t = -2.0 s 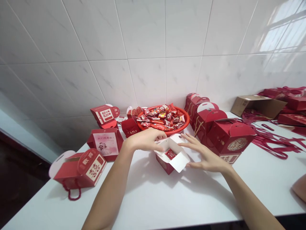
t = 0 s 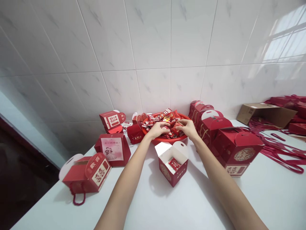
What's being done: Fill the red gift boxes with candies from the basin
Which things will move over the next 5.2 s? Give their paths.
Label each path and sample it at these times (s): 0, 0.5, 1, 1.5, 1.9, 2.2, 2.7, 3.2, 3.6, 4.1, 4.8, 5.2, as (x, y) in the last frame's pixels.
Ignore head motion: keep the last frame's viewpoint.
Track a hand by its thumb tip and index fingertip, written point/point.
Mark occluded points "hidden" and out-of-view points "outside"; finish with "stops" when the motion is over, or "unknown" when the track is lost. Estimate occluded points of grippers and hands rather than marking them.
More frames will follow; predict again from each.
bunch of red and gold wrapped candies: hidden (175, 120) (169, 123) (172, 123) (172, 128) (175, 127) (174, 126) (175, 126) (175, 128) (177, 132) (173, 139) (173, 165)
small red wrapped candy: hidden hidden hidden hidden hidden hidden hidden (161, 124) (164, 121) (171, 166) (171, 166) hidden
left hand: (171, 131)/(172, 127) (168, 127)/(170, 122) (165, 123)/(167, 120) (165, 124)/(165, 116) (167, 124)/(165, 118) (159, 123)/(161, 120) (160, 131)/(162, 130) (162, 121)/(161, 127) (166, 120)/(165, 123) (167, 133)/(170, 132) (164, 152)/(164, 148) (165, 150)/(161, 152)
right hand: (174, 127)/(175, 123) (177, 118)/(180, 119) (167, 126)/(167, 127) (168, 125)/(169, 119) (168, 126)/(169, 120) (171, 120)/(172, 119) (172, 120)/(174, 118) (173, 119)/(174, 118) (171, 119)/(172, 119) (170, 138)/(169, 138) (167, 142)/(164, 143) (187, 163)/(179, 143)

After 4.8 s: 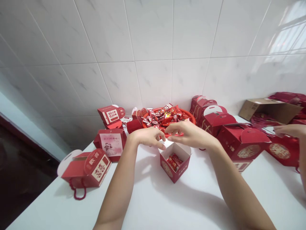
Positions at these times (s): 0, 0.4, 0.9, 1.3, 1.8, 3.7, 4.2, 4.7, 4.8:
small red cube gift box with gold emblem: (175, 163) (175, 163) (181, 166) (180, 167) (181, 169) hidden hidden hidden hidden
bunch of red and gold wrapped candies: (175, 135) (175, 162) hidden hidden hidden hidden hidden hidden hidden
left hand: (165, 149)/(165, 144) (167, 146)/(163, 149) (178, 176)/(177, 164) (175, 161)/(170, 153) (180, 166)/(176, 157) (186, 159)/(186, 153) (142, 125)/(141, 119) (133, 123)/(127, 128) (134, 124)/(127, 131)
right hand: (169, 138)/(166, 139) (190, 160)/(182, 139) (184, 155)/(183, 141) (187, 154)/(182, 157) (182, 178)/(186, 151) (245, 142)/(250, 133) (249, 146)/(267, 132) (262, 158)/(295, 147) (244, 158)/(261, 147)

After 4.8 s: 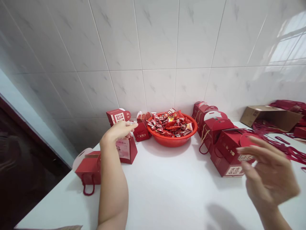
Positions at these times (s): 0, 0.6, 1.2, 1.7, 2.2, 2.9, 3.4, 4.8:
red gift box with pink picture panel: (123, 148) (172, 163) (177, 161) (176, 160) (178, 152) stops
left hand: (141, 126)/(134, 132) (172, 149)/(173, 150) (173, 154)/(173, 149) (173, 146)/(174, 146) (174, 140)/(175, 143) (174, 133)/(175, 129) (179, 117)/(176, 120) unknown
right hand: (239, 157)/(253, 147) (183, 141)/(180, 136) (183, 143)/(188, 153) (185, 145)/(181, 141) (183, 148)/(182, 141) (191, 141)/(192, 132) (189, 127)/(189, 124) (189, 117)/(191, 117)

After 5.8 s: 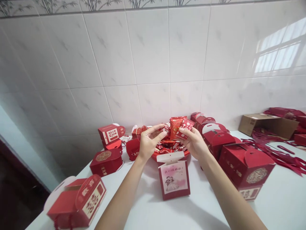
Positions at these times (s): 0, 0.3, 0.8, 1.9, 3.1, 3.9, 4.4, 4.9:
bunch of orange-red and dotted candy packets: (180, 128) (181, 129) (183, 130) (187, 133) (172, 152) (172, 152) (183, 141) (184, 145)
dark red and white wrapped candy: (165, 130) (163, 129) (164, 130) (162, 131) (167, 140) (168, 140) (177, 132) hidden
left hand: (167, 133)/(164, 125) (166, 133)/(158, 118) (167, 134)/(162, 123) (161, 131)/(151, 120) (166, 136)/(160, 125) (167, 137)/(160, 127) (170, 147)/(170, 149) (170, 168)/(172, 164)
right hand: (180, 128)/(178, 125) (181, 128)/(178, 126) (183, 129)/(181, 127) (184, 138)/(186, 140) (170, 144)/(173, 150) (170, 146)/(173, 151) (180, 135)/(180, 138) (179, 149)/(178, 152)

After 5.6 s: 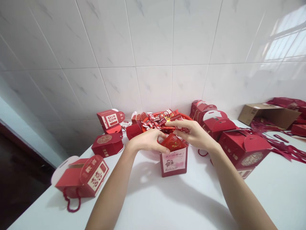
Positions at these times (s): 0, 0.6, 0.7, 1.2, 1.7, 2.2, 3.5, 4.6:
red gift box with pink picture panel: (174, 160) (175, 161) (174, 161) (175, 162) (177, 163) (176, 163) (176, 145) hidden
bunch of orange-red and dotted candy packets: (176, 139) (176, 143) (176, 144) (177, 146) (180, 133) (179, 135) hidden hidden
left hand: (169, 152)/(158, 144) (170, 154)/(171, 148) (170, 155)/(171, 148) (171, 156)/(172, 150) (171, 157)/(174, 146) (172, 157)/(174, 146) (165, 132)/(172, 117) (158, 123)/(162, 120)
right hand: (176, 131)/(164, 126) (181, 139)/(168, 144) (182, 139)/(168, 145) (182, 144)/(171, 152) (176, 137)/(164, 127) (175, 140)/(176, 142) (181, 133)/(177, 126) (256, 133)/(260, 137)

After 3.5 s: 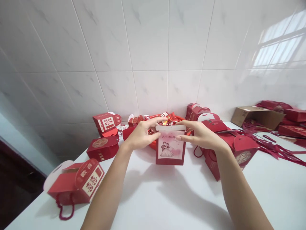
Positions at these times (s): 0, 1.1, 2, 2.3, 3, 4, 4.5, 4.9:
red gift box with rope handle and rounded flaps: (76, 183) (76, 183) (71, 187) (118, 174) (162, 167) (164, 171) (160, 169) (161, 166)
left hand: (161, 134)/(168, 120) (154, 126)/(157, 122) (154, 142)/(165, 140) (142, 132)/(149, 129) (161, 158)/(161, 164) (158, 167)/(165, 149) (150, 166)/(153, 151) (152, 157)/(152, 150)
right hand: (175, 135)/(172, 128) (245, 134)/(248, 137) (133, 134)/(128, 132) (134, 158)/(123, 160) (174, 156)/(172, 161) (169, 178)/(174, 181) (170, 175)/(170, 165) (169, 172)/(172, 164)

